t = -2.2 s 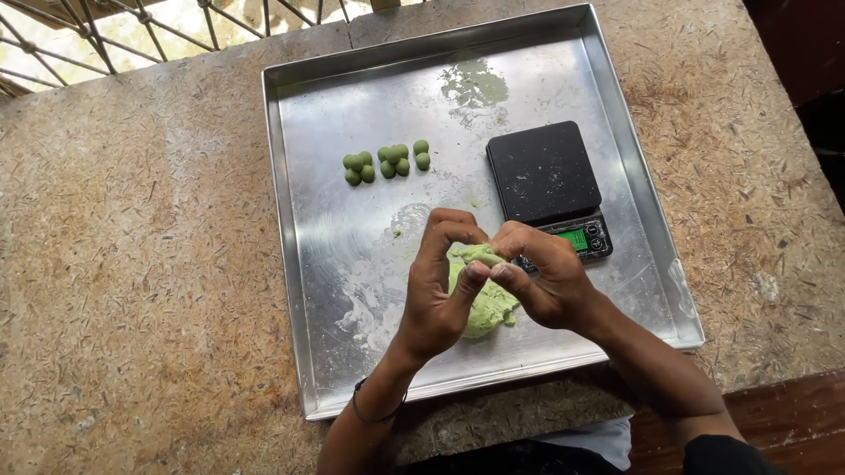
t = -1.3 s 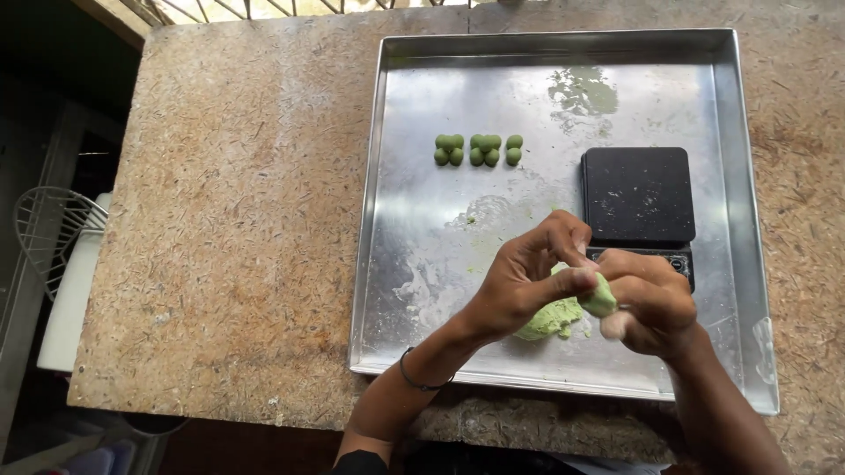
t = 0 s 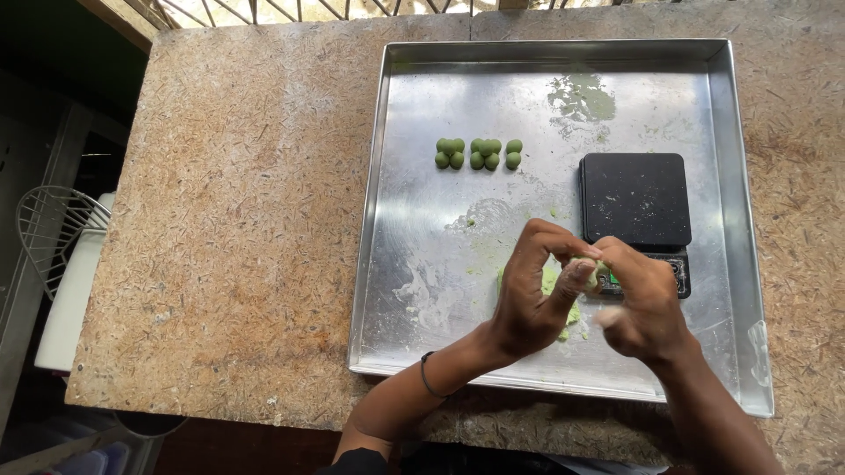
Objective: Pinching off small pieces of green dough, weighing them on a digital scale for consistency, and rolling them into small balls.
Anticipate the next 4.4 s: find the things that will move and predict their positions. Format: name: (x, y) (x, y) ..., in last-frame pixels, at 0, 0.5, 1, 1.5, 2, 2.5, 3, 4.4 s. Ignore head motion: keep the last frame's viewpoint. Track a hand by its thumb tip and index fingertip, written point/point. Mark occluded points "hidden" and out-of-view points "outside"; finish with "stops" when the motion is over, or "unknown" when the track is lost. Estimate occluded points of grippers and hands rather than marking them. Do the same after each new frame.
small piece of light green dough: (590, 273) (608, 301) (616, 324) (611, 300) (617, 310) (629, 321) (636, 318) (628, 329)
left hand: (589, 269)/(595, 254) (603, 284)/(604, 245) (606, 341)/(623, 301) (621, 326)/(626, 280) (615, 355)/(644, 278) (618, 327)/(656, 285) (626, 339)/(655, 283) (631, 357)/(637, 315)
right hand: (608, 296)/(581, 282) (621, 310)/(612, 328) (633, 345)/(607, 332) (629, 288)/(629, 325) (613, 348)/(605, 325) (623, 365)/(611, 314) (649, 350)/(620, 321) (630, 349)/(607, 314)

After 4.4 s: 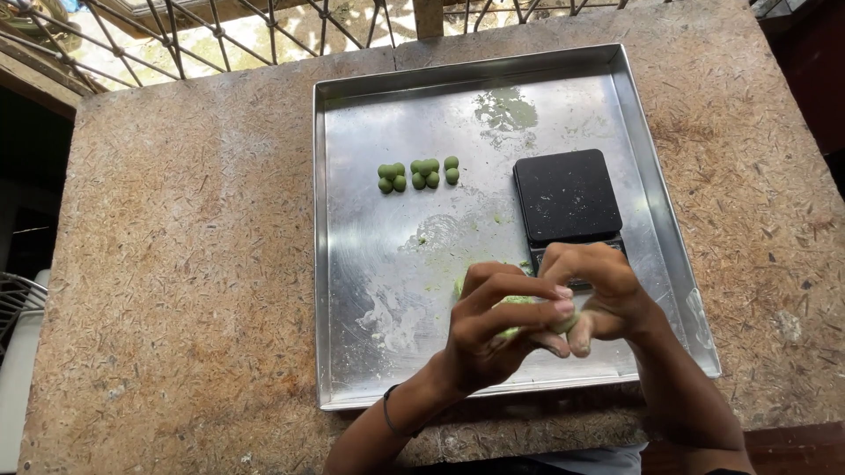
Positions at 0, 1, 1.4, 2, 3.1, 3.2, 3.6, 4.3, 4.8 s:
small piece of light green dough: (565, 321) (544, 299) (549, 314) (559, 294) (539, 272) (539, 272) (534, 271) (522, 274) (529, 283)
left hand: (569, 346)/(566, 306) (550, 318)/(538, 283) (549, 331)/(540, 286) (557, 316)/(557, 269) (544, 286)/(522, 264) (543, 290)/(522, 265) (527, 277)/(532, 254) (543, 273)/(551, 269) (563, 288)/(558, 279)
right hand: (570, 338)/(550, 309) (571, 326)/(530, 291) (566, 323)/(547, 318) (564, 328)/(573, 309) (570, 285)/(545, 276) (547, 289)/(542, 275) (596, 238)/(569, 282) (704, 224)/(610, 202) (743, 279)/(633, 208)

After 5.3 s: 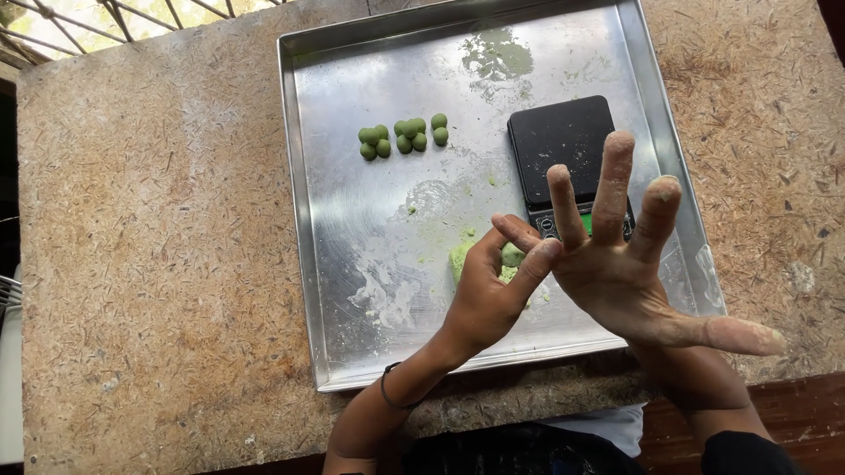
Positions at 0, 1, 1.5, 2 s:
small piece of light green dough: (514, 255) (522, 259) (486, 217) (460, 288)
left hand: (550, 246)/(542, 254) (554, 268)/(546, 259) (472, 227)/(501, 171) (419, 253)/(467, 180)
right hand: (765, 348)/(668, 184) (760, 232)/(614, 139) (486, 242)/(493, 204) (473, 307)/(471, 275)

